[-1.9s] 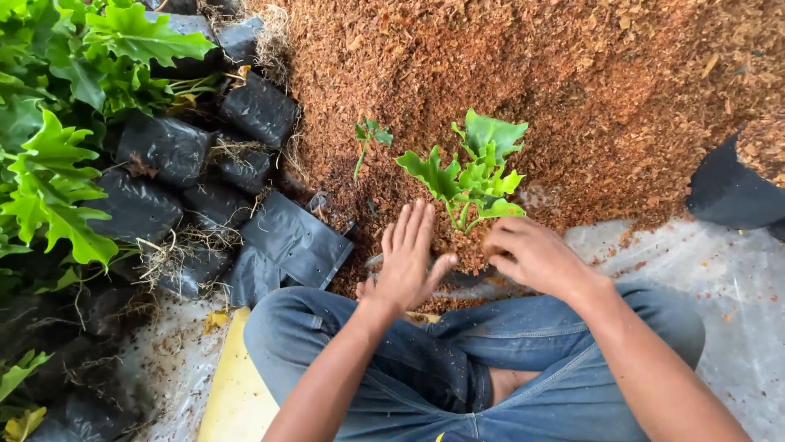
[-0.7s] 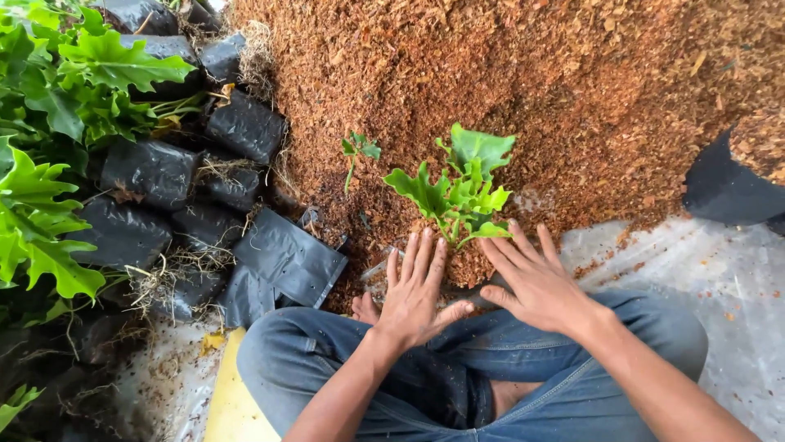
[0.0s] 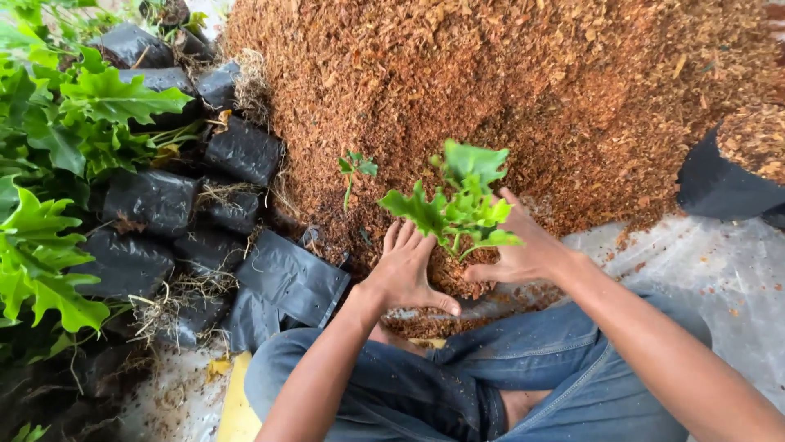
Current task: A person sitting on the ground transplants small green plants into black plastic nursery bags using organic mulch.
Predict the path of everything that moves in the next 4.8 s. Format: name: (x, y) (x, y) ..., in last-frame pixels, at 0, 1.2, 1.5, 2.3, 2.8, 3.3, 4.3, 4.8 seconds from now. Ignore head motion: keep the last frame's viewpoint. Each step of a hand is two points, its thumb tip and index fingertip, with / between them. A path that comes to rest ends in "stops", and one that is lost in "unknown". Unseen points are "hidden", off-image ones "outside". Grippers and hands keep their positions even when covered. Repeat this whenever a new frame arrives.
leafy green plant in a mulch-filled black nursery bag: (461, 260) (464, 257) (464, 257) (451, 257) (444, 248) (542, 224) (752, 244) (734, 252)
left hand: (466, 312)/(440, 216) (385, 230)/(405, 229) (387, 238)/(409, 240) (403, 189)/(423, 204) (393, 228)/(414, 231) (484, 190)/(508, 207) (688, 192)/(684, 239) (668, 198)/(651, 222)
right hand: (452, 278)/(467, 227) (537, 203)/(505, 212) (534, 207)/(498, 215) (520, 186)/(475, 193) (517, 232)/(495, 241) (684, 191)/(608, 213) outside outside

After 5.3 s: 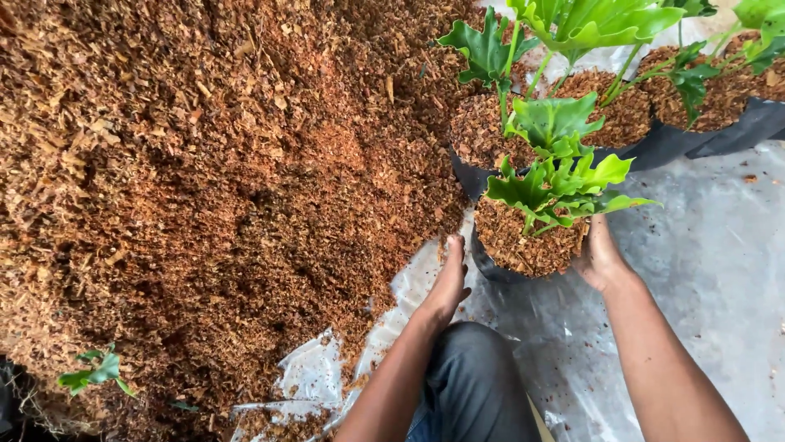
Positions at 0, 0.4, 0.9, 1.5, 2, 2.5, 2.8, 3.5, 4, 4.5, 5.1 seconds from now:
leafy green plant in a mulch-filled black nursery bag: (527, 233) (531, 231) (536, 226) (551, 211) (552, 212) (518, 226) (517, 229) (517, 224) (469, 329) stops
left hand: (451, 227)/(463, 232) (470, 222)/(477, 227) (472, 180)/(475, 196) (466, 188)/(486, 198) (463, 210)/(475, 214) (474, 213)/(478, 223) (478, 225)/(483, 223) (489, 232)/(485, 226) (403, 289)/(398, 297) outside outside
right hand: (593, 195)/(555, 203) (594, 216)/(562, 218) (561, 271)/(547, 279) (591, 254)/(576, 253) (595, 256)/(583, 261) (572, 255)/(570, 253) (583, 258)/(575, 249) (582, 258)/(585, 242) (606, 294)/(589, 298) (366, 357)/(343, 328) (350, 346)/(347, 321)

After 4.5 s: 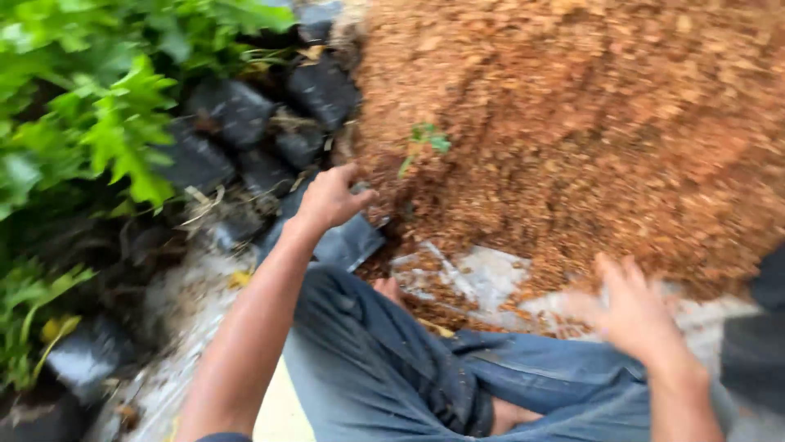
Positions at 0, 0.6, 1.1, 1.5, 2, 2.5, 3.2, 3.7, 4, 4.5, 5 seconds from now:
stack of flat black plastic nursery bags: (343, 238) (340, 211) (332, 212) (314, 214) (381, 186) (429, 196) (420, 214) (383, 162) (400, 166) (335, 199) (335, 199)
single black plastic nursery bag: hidden hidden hidden hidden hidden (426, 220) (478, 229) (415, 194) (428, 230) (594, 225) (552, 242)
left hand: (370, 195)/(359, 177) (319, 215)/(305, 202) (317, 218)/(315, 213) (292, 196)/(287, 188) (373, 202)/(360, 213) (379, 224)/(371, 224) (407, 235)/(407, 169) (347, 183)/(353, 177) (354, 191)/(342, 192) (277, 211)/(264, 209) (429, 236)/(411, 172)
right hand: (607, 297)/(598, 265) (568, 281)/(573, 266) (573, 285)/(576, 269) (558, 281)/(564, 266) (480, 285)/(481, 243) (481, 229)/(475, 211) (517, 224)/(504, 223) (455, 204)/(445, 185) (487, 237)/(470, 208) (650, 258)/(632, 249) (607, 275)/(599, 251)

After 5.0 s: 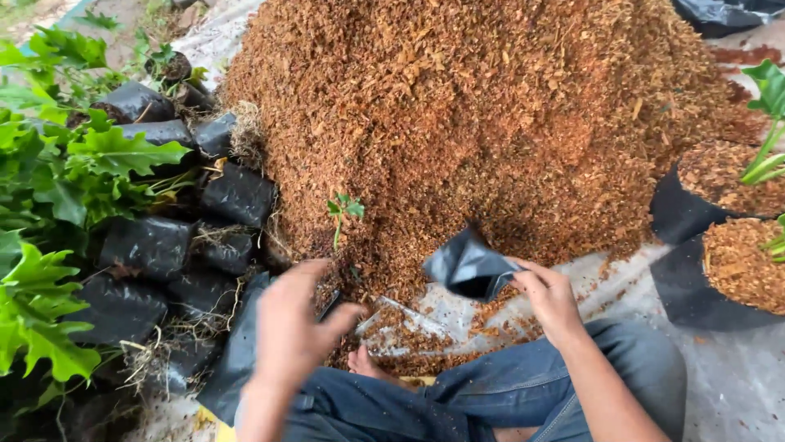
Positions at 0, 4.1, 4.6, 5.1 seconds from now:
single black plastic nursery bag: (470, 266) (464, 305) (458, 291) (454, 294)
left hand: (361, 310)/(323, 262) (426, 358)/(419, 319) (443, 318)/(443, 294) (423, 343)/(405, 305)

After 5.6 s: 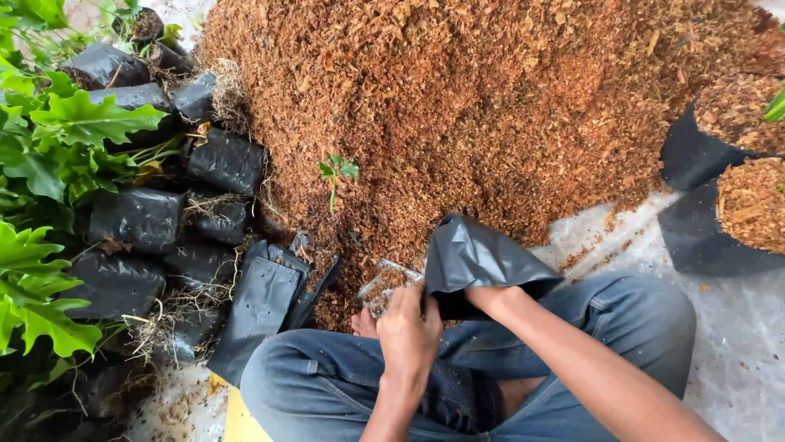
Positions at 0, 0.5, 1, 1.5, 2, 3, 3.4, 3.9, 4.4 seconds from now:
single black plastic nursery bag: (481, 263) (464, 277) (448, 282) (455, 279) (446, 273) (446, 256) (464, 269) (454, 265) (453, 268)
left hand: (425, 299)/(422, 284) (408, 285)/(406, 269) (399, 281)/(387, 251) (407, 278)/(399, 247) (453, 317)/(447, 309) (452, 313)/(439, 308) (443, 273)/(402, 242) (413, 272)/(405, 252) (406, 270)/(393, 245)
right hand: (474, 313)/(473, 309) (445, 283)/(445, 282) (451, 289)/(448, 277) (458, 292)/(459, 291) (450, 288)/(455, 291) (449, 272)/(443, 254) (465, 285)/(460, 269) (478, 286)/(474, 271) (472, 284)/(471, 272)

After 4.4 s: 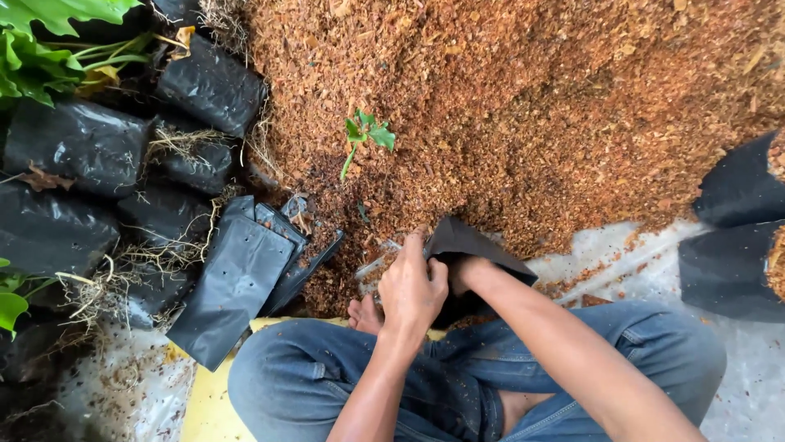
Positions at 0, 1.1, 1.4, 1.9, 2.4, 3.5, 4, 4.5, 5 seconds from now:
single black plastic nursery bag: (473, 260) (480, 259) (478, 265) (472, 257) (494, 256) (481, 262) (479, 268) (478, 261) (469, 250)
left hand: (433, 262)/(420, 228) (433, 257)/(423, 236) (433, 255)/(422, 225) (464, 310)/(461, 307) (470, 306)/(471, 305) (459, 261)/(416, 249) (442, 266)/(437, 264) (436, 265)/(429, 251) (439, 271)/(433, 254)
right hand: (481, 276)/(479, 261) (460, 249)/(462, 240) (455, 249)/(457, 241) (435, 239)/(444, 238) (573, 241)/(562, 245) (492, 206)/(500, 181) (470, 276)/(455, 237) (551, 221)/(532, 210) (512, 172)/(494, 163)

